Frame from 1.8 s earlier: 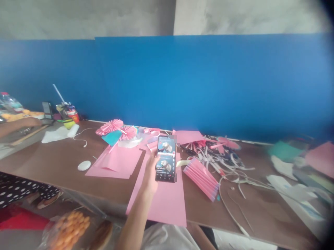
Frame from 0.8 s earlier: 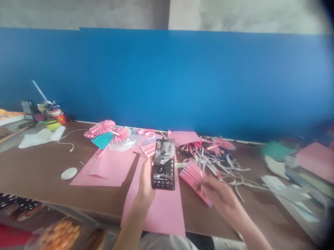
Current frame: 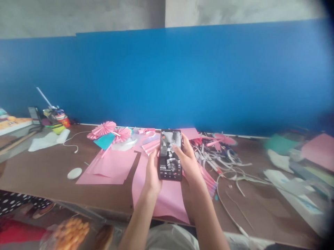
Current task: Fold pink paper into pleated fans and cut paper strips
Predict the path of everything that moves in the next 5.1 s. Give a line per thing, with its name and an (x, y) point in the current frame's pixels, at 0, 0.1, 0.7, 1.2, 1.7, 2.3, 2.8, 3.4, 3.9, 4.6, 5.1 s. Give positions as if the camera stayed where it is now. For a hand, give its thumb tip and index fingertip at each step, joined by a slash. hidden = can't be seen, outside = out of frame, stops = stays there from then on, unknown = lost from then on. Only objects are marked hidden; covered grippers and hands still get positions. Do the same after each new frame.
smartphone: (171, 155) (171, 156) (168, 160) (166, 163) (167, 165) (167, 166) (168, 160) (168, 160) (165, 158) (167, 161) (167, 160)
left hand: (157, 148)/(163, 141) (156, 149)/(162, 142) (156, 153)/(161, 146) (155, 155)/(160, 148) (156, 155)/(161, 148) (155, 157)/(161, 149) (159, 163)/(160, 147) (160, 167)/(159, 150) (159, 168)/(157, 149) (166, 177)/(161, 150) (160, 170)/(161, 150)
right hand: (174, 145)/(176, 131) (178, 141)/(176, 134) (178, 141)/(176, 134) (179, 142)/(174, 137) (177, 142)/(175, 139) (178, 143)/(174, 139) (172, 164)/(179, 143) (173, 165)/(179, 146) (167, 174)/(176, 149) (174, 169)/(179, 151) (173, 174)/(178, 152)

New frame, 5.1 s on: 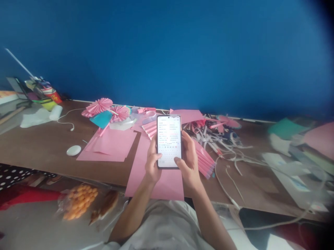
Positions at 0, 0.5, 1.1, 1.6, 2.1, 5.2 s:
smartphone: (169, 142) (169, 143) (170, 143) (174, 145) (168, 142) (178, 131)
left hand: (162, 151)/(163, 131) (162, 150)/(162, 132) (161, 149)/(162, 131) (165, 149)/(166, 132) (156, 146)/(159, 131) (131, 150)/(148, 127)
right hand: (175, 155)/(182, 133) (178, 153)/(183, 134) (181, 150)/(186, 132) (180, 146)/(183, 129) (179, 155)/(185, 130) (171, 162)/(205, 118)

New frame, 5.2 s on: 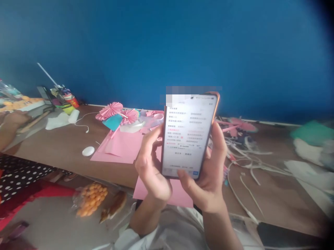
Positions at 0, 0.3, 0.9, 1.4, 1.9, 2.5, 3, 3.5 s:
smartphone: (188, 136) (189, 154) (178, 172) (177, 171) (181, 172) (181, 172) (177, 169) (180, 167)
left hand: (142, 155)/(157, 132) (129, 176)/(143, 139) (102, 214)/(118, 176) (115, 189)/(120, 175) (130, 172)/(129, 173) (130, 174)/(136, 171) (133, 170)/(139, 167) (140, 166)/(143, 161)
right hand: (180, 168)/(217, 123) (182, 193)/(229, 129) (173, 214)/(234, 141) (175, 217)/(231, 143) (175, 215)/(238, 149) (174, 216)/(234, 146) (183, 214)/(223, 141) (191, 201)/(226, 140)

